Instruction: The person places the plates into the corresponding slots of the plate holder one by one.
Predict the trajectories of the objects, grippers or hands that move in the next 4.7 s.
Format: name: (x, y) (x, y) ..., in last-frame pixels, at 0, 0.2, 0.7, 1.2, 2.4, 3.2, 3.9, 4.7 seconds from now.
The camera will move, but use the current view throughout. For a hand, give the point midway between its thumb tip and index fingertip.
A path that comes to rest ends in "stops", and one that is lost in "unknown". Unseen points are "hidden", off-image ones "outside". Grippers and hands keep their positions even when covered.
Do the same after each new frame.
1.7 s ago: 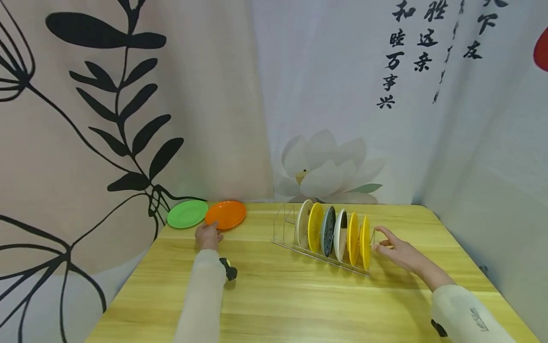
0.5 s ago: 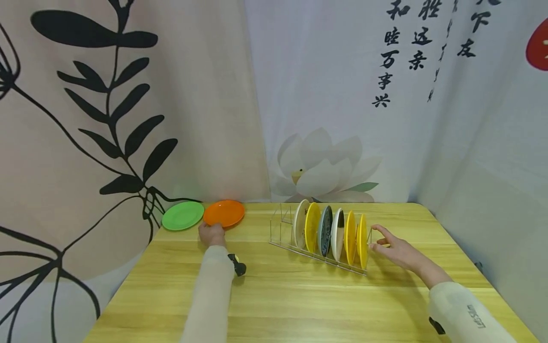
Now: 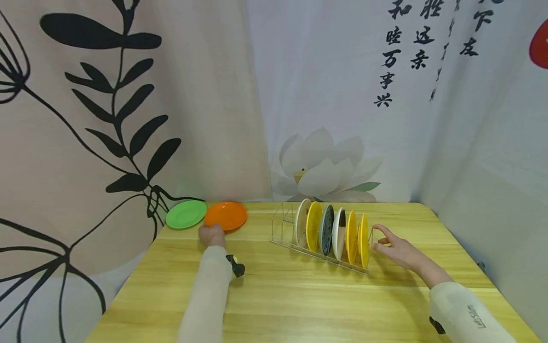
orange plate: (226, 216) (227, 220) (225, 227) (227, 227) (230, 216) (245, 198) (265, 193) (282, 201)
left hand: (205, 227) (208, 227) (205, 234) (204, 227) (208, 211) (223, 193) (244, 187) (266, 192)

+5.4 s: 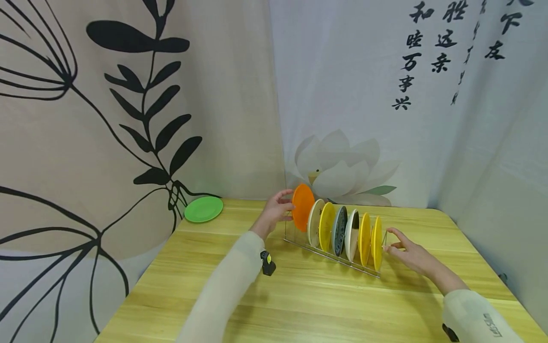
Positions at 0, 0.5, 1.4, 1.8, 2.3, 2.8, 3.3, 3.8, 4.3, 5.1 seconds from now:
left hand: (290, 199) (287, 204) (245, 202) (210, 208) (190, 219) (189, 221) (189, 218) (189, 216) (190, 216) (190, 222)

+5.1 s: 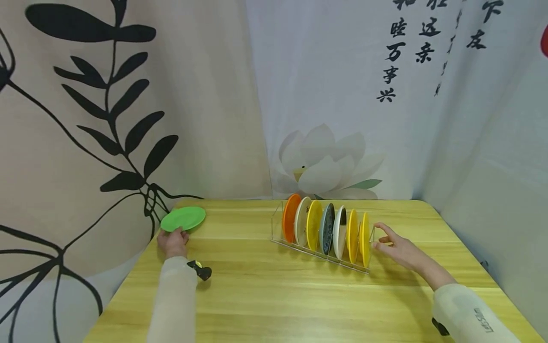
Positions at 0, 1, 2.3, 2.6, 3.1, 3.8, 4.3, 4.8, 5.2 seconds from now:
green plate: (183, 219) (181, 225) (203, 211) (213, 208) (226, 201) (248, 191) (264, 192) (274, 198) (277, 203)
left hand: (170, 228) (168, 234) (182, 213) (191, 209) (203, 200) (226, 189) (243, 188) (256, 193) (262, 199)

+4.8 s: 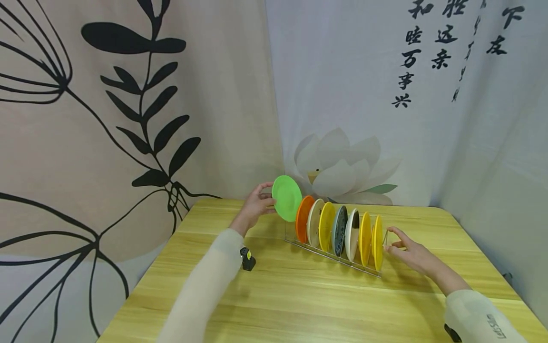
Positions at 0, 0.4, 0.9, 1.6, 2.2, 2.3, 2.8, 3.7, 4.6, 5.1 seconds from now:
orange plate: (304, 218) (304, 218) (304, 218) (304, 218) (301, 215) (301, 215) (298, 210) (297, 201) (295, 200) (299, 196)
green plate: (288, 198) (290, 203) (293, 215) (292, 214) (291, 212) (291, 211) (290, 204) (293, 195) (292, 193) (296, 188)
wire rack with plates: (337, 237) (337, 237) (337, 237) (337, 237) (335, 237) (334, 237) (328, 239) (318, 239) (316, 238) (312, 237)
left hand: (270, 193) (276, 199) (281, 204) (281, 216) (289, 225) (288, 224) (284, 219) (284, 218) (298, 236) (291, 235)
right hand: (381, 237) (381, 237) (381, 237) (382, 234) (378, 238) (378, 239) (373, 249) (357, 244) (350, 241) unknown

